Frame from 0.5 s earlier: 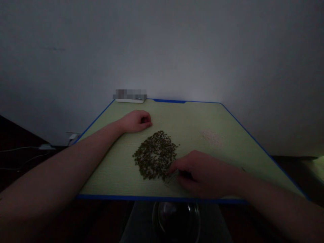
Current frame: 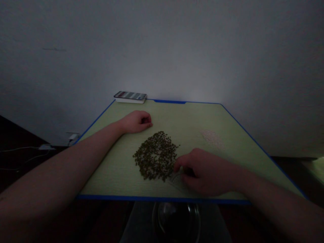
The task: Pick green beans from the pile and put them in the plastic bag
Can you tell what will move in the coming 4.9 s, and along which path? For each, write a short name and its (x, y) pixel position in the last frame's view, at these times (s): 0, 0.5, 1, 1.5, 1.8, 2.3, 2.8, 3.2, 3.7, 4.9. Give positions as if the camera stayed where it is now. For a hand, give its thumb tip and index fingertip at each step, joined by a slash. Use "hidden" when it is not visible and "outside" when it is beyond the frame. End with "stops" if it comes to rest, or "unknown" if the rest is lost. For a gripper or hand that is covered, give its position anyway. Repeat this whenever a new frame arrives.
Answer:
clear plastic scraper: (184, 185) (197, 186) (201, 182) (199, 187) (194, 185) (198, 183) (193, 183) (193, 184) (190, 186) (195, 177)
right hand: (187, 176)/(179, 180) (200, 174)/(193, 178) (199, 167)/(191, 170) (196, 173)/(190, 176) (192, 172)/(185, 175) (197, 170)/(191, 173) (192, 171)/(184, 174) (194, 171)/(187, 175) (189, 172)/(184, 176) (193, 164)/(187, 167)

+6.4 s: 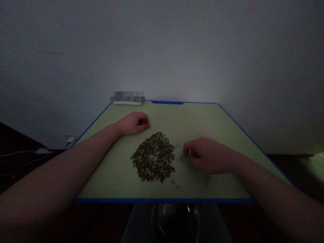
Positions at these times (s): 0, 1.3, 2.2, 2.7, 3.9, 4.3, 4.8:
clear plastic scraper: (194, 170) (187, 145) (199, 145) (187, 154) (204, 179) (198, 176) (198, 173)
right hand: (193, 157)/(187, 159) (190, 139)/(181, 138) (199, 138)/(193, 137) (188, 149)/(177, 150) (198, 168)/(192, 171) (193, 165)/(188, 169) (195, 161)/(192, 164)

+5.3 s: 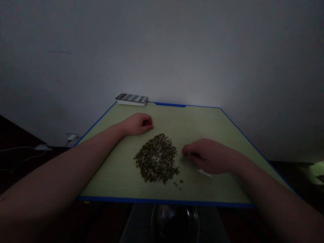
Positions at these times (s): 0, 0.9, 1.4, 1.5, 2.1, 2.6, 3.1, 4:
clear plastic scraper: (195, 167) (191, 176) (190, 169) (191, 171) (185, 167) (206, 159) (199, 155) (188, 155)
right hand: (193, 157)/(189, 161) (188, 168)/(182, 173) (189, 162)/(180, 164) (189, 164)/(180, 168) (187, 159)/(182, 160) (203, 148)/(197, 149) (198, 146)/(193, 146) (189, 150)/(179, 150)

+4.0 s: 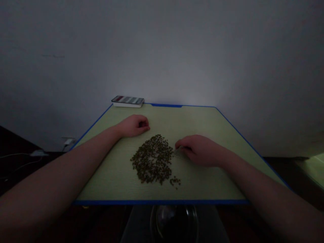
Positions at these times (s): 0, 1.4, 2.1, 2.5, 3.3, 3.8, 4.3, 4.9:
clear plastic scraper: (184, 155) (193, 154) (183, 158) (185, 161) (197, 152) (199, 149) (199, 150) (200, 153)
right hand: (185, 150)/(176, 150) (194, 145)/(188, 145) (185, 152)/(179, 154) (186, 154)/(179, 155) (196, 143)/(192, 143) (198, 141)/(193, 140) (198, 142)/(193, 141) (199, 144)/(193, 144)

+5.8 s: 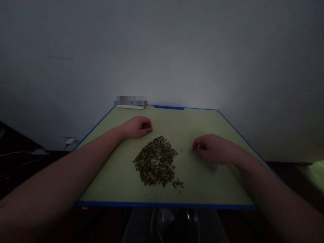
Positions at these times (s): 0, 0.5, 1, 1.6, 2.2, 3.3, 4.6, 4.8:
clear plastic scraper: (202, 159) (204, 151) (193, 161) (199, 151) (188, 153) (188, 168) (188, 173) (188, 174)
right hand: (200, 151)/(193, 152) (203, 142)/(197, 142) (191, 153)/(182, 154) (200, 144)/(195, 143) (187, 149)/(178, 149) (186, 162)/(176, 165) (185, 167)/(176, 170) (185, 167)/(176, 170)

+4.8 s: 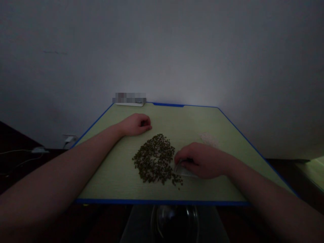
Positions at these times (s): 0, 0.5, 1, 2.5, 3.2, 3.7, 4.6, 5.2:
clear plastic scraper: (188, 171) (188, 176) (192, 178) (195, 173) (193, 171) (188, 174) (184, 174) (184, 176)
right hand: (185, 165)/(175, 168) (186, 169)/(176, 173) (187, 168)/(180, 173) (192, 162)/(187, 165) (187, 161)/(182, 166) (184, 166)/(174, 169) (181, 169)/(175, 173) (181, 172)/(175, 176)

